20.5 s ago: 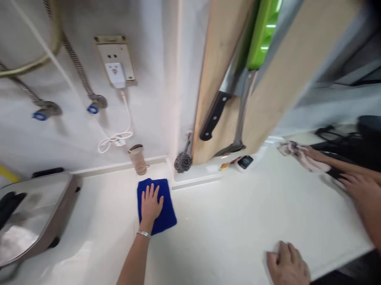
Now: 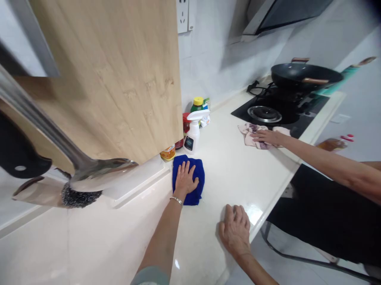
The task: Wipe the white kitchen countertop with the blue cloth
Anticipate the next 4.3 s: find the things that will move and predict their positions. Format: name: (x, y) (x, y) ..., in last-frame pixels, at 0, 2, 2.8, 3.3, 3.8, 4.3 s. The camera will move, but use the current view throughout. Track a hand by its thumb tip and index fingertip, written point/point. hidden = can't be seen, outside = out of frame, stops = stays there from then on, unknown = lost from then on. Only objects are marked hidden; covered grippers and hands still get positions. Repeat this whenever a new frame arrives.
blue cloth: (188, 180) hidden hidden outside outside (170, 239)
right hand: (224, 221)/(228, 206) (226, 219)/(228, 213) (227, 220)/(228, 213) (228, 220)/(229, 209) stops

